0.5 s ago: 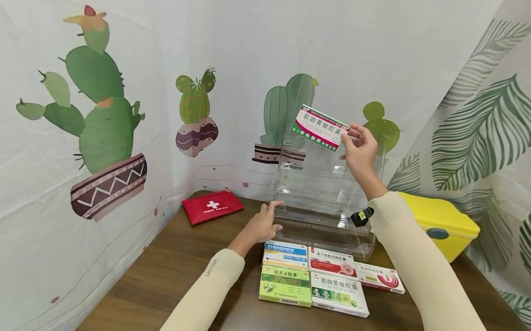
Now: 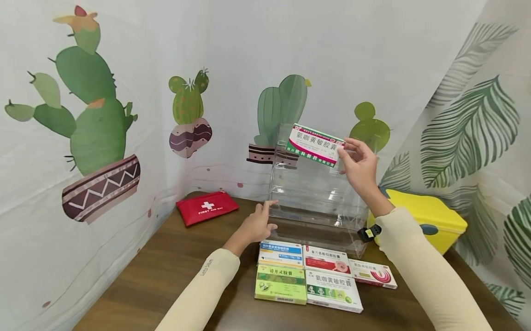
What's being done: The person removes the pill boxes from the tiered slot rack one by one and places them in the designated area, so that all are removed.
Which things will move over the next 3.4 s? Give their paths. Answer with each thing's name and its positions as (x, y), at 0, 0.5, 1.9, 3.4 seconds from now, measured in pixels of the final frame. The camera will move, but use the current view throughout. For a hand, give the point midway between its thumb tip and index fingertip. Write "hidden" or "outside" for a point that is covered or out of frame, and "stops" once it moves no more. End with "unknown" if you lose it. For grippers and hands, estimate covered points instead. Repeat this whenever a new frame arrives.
white pill box with magenta and green bands: (315, 145) (316, 164) (350, 240) (391, 295)
right hand: (343, 145) (347, 164) (379, 237) (412, 285)

